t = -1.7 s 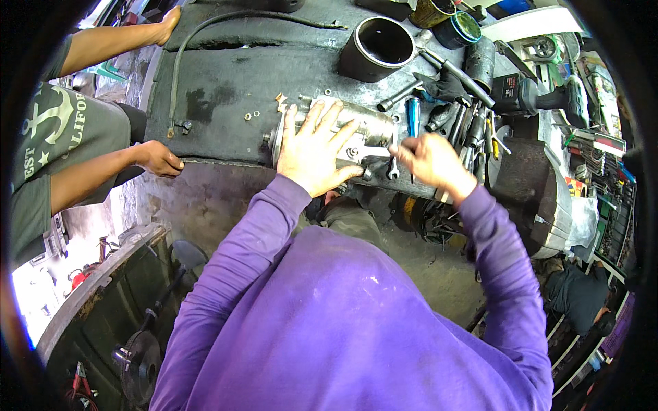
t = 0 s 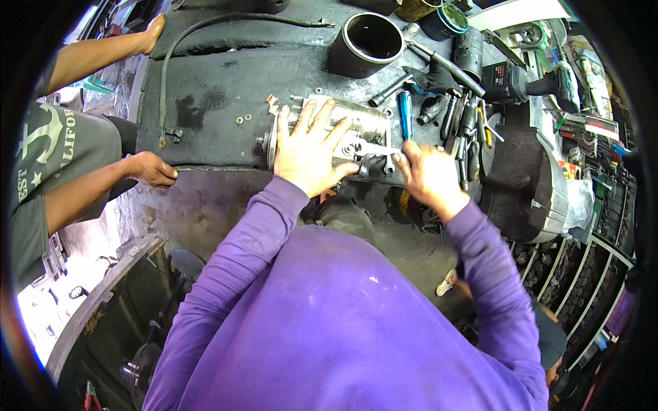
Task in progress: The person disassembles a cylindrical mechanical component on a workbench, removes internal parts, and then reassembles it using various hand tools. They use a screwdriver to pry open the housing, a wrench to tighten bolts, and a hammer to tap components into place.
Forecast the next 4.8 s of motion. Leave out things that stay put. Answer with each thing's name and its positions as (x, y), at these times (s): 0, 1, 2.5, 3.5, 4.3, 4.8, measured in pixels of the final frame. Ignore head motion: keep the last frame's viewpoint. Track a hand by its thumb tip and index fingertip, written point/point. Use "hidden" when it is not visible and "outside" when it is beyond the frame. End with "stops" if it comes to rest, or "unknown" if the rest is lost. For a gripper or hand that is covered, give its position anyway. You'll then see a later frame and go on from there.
silver starter motor: (331, 139) (331, 139) (331, 139) (328, 129) stops
larger silver combination wrench: (382, 150) (375, 145) (378, 154) (397, 115) stops
left hand: (351, 165)/(348, 117) (354, 168)/(347, 119) (350, 159)/(346, 112) (321, 151)/(312, 100) (348, 155)/(342, 141) (345, 149)/(336, 141)
right hand: (389, 154)/(405, 154) (388, 151)/(404, 146) (388, 141)/(410, 146) (353, 157)/(361, 142) (363, 156)/(361, 148) (358, 155)/(362, 145)

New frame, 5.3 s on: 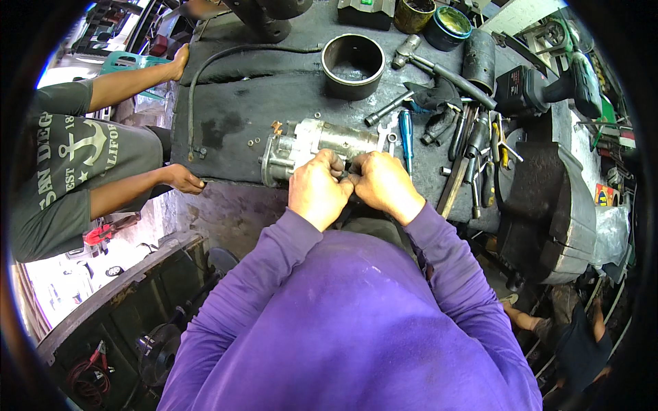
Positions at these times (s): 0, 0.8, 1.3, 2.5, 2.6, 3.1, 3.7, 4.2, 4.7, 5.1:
small metal nut: (317, 114) (317, 114) hidden (336, 171) stops
left hand: (343, 181)/(335, 169) (307, 190)/(318, 177) (326, 117)/(315, 104) (334, 180)/(333, 164) (337, 181)/(335, 166) (335, 178)/(332, 166) (333, 179)/(336, 166) (337, 183)/(338, 141) (330, 177)/(328, 123) (330, 179)/(334, 129)

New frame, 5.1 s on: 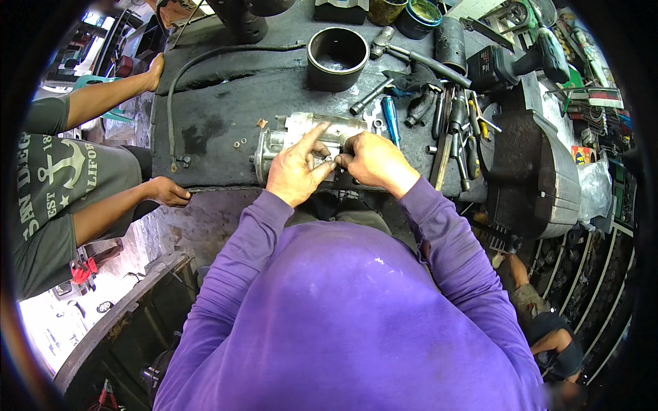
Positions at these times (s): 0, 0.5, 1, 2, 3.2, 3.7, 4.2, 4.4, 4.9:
smaller silver combination wrench: (378, 128) (378, 128) (378, 128) (378, 128) (352, 156) (354, 150) (349, 151) (350, 152) (354, 160)
left hand: (324, 170)/(323, 120) (318, 169)/(322, 119) (320, 171)/(324, 124) (328, 169)/(328, 138) (341, 168)/(318, 123) (341, 167)/(323, 121) stops
right hand: (340, 162)/(350, 158) (340, 161)/(352, 158) (341, 162)/(352, 158) (389, 154)/(396, 156) (367, 155)/(382, 157) (367, 154)/(385, 154) (365, 151)/(379, 142) (370, 153)/(382, 144) (370, 170)/(389, 166)

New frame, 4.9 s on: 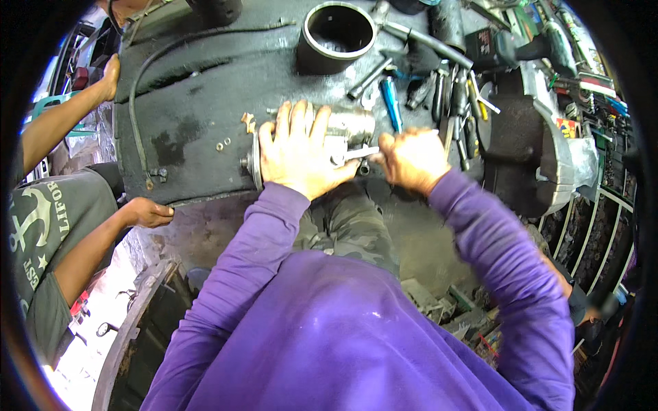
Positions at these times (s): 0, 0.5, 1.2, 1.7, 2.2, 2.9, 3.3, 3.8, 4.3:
smaller silver combination wrench: (361, 153) (361, 140) (358, 144) (359, 142) (396, 100) (404, 113) stops
left hand: (347, 162)/(323, 107) (343, 159)/(321, 105) (346, 164)/(323, 110) (345, 163)/(324, 110) (337, 165)/(340, 147) (327, 171)/(335, 122) (339, 172)/(341, 118) (351, 184)/(349, 126) (285, 173)/(255, 144)
right hand: (372, 159)/(392, 153) (368, 135)/(374, 117) (367, 147)/(381, 128) (360, 145)/(384, 129) (393, 118)/(403, 102) (331, 163)/(346, 152) (338, 161)/(356, 160) (363, 145)/(374, 145) (326, 176)/(329, 172)

